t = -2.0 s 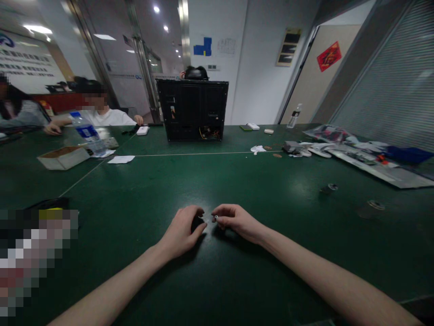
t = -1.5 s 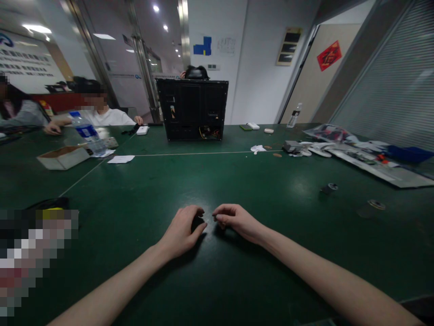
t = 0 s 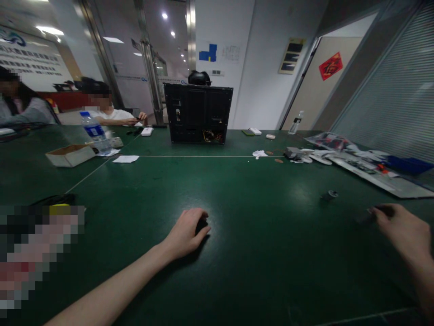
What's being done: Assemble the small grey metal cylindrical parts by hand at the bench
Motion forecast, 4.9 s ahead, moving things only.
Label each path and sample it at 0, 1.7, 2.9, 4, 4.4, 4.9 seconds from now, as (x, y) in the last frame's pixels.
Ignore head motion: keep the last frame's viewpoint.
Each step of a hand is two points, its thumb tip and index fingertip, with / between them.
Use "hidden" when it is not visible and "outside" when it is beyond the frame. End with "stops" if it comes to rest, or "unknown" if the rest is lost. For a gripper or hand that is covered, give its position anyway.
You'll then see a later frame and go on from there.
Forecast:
small dark grey metal cylinder: (330, 197) (330, 191) (214, 225) (214, 224) (213, 225) (214, 228)
right hand: (373, 209)/(377, 209) (325, 194)/(330, 190) (213, 235)/(210, 223) (218, 232)/(211, 219) (218, 232)/(210, 220) (219, 232)/(210, 222)

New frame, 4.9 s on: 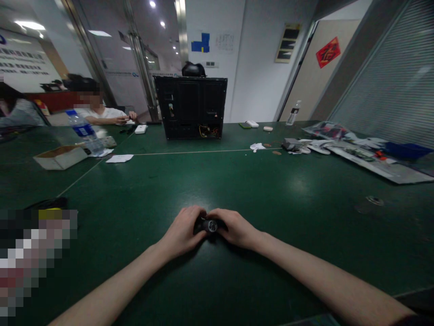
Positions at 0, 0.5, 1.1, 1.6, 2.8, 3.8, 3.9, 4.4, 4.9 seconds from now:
right hand: (216, 229)/(207, 220) (219, 224)/(206, 220) (219, 223)/(209, 221) (219, 222)/(210, 222) (218, 220)/(211, 220) (215, 217)/(216, 220) (214, 218)/(216, 221) (213, 218)/(213, 220) (216, 219)/(212, 216)

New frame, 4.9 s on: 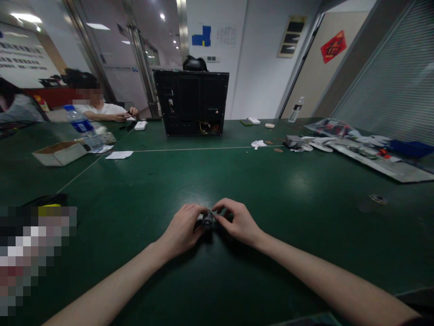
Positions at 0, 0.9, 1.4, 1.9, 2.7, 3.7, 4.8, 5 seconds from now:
left hand: (203, 225)/(209, 214) (205, 226)/(207, 217) (205, 225)/(209, 216) (206, 225)/(208, 218) (208, 224)/(206, 219) (209, 224)/(207, 217) (200, 212)/(206, 221) (208, 220)/(209, 216)
right hand: (216, 217)/(213, 213) (217, 220)/(209, 216) (216, 220)/(209, 211) (215, 216)/(210, 215) (216, 221)/(208, 215) (214, 232)/(206, 207) (210, 225)/(208, 206) (213, 229)/(208, 204)

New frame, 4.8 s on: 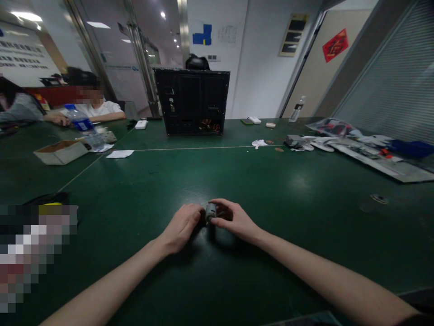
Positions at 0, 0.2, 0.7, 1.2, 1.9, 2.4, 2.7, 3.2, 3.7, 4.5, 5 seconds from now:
small dark grey metal cylinder: (211, 213) (210, 215) (207, 215) (210, 217) (209, 216) (220, 200) (309, 168) (341, 184) (336, 182) stops
tiny metal ring piece: hidden hidden hidden hidden (218, 216) (218, 216) (218, 216) (218, 216) (218, 216) (212, 220) (216, 206)
flat grey metal piece: hidden hidden hidden (203, 216) (201, 214) (198, 206) stops
left hand: (201, 211)/(206, 220) (208, 219)/(209, 215) (208, 221)/(208, 214) (210, 225)/(211, 217) (210, 223)/(209, 215) (201, 209)/(204, 202) stops
right hand: (211, 223)/(208, 205) (213, 228)/(208, 203) (218, 225)/(204, 211) (215, 216)/(211, 213) (219, 220)/(214, 212) (217, 207)/(216, 197) (300, 170)/(305, 166) (336, 184)/(342, 181) (329, 180)/(341, 176) (213, 221)/(211, 221) (219, 203)/(216, 201)

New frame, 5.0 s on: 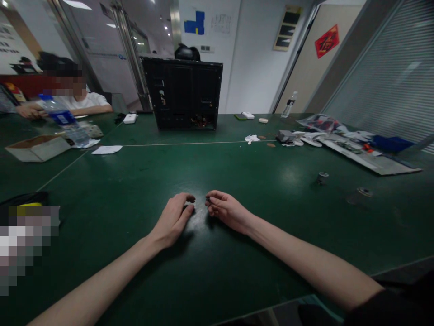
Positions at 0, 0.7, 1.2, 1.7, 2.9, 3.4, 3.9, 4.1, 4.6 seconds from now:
larger silver metal cylinder: (361, 196) (361, 196) (361, 196) (361, 196) (361, 196) (361, 196) (359, 193) (335, 177) (205, 220)
right hand: (210, 199)/(208, 197) (211, 198)/(209, 197) (209, 200)/(206, 197) (211, 213)/(206, 211) (324, 171)/(326, 169) (322, 172)/(329, 169) (346, 190)/(357, 190) (321, 180)/(330, 173) (205, 235)/(198, 213)

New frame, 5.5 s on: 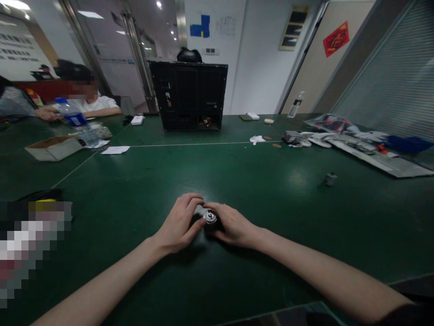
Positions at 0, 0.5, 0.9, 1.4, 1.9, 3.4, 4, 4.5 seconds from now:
left hand: (205, 219)/(206, 207) (209, 227)/(207, 210) (208, 226)/(206, 215) (208, 226)/(205, 215) (206, 225)/(203, 215) (206, 228)/(208, 203) stops
right hand: (211, 234)/(203, 208) (211, 233)/(203, 212) (213, 234)/(201, 212) (215, 234)/(202, 211) (214, 233)/(202, 212) (214, 218)/(208, 202) (214, 232)/(207, 206) (213, 232)/(210, 201)

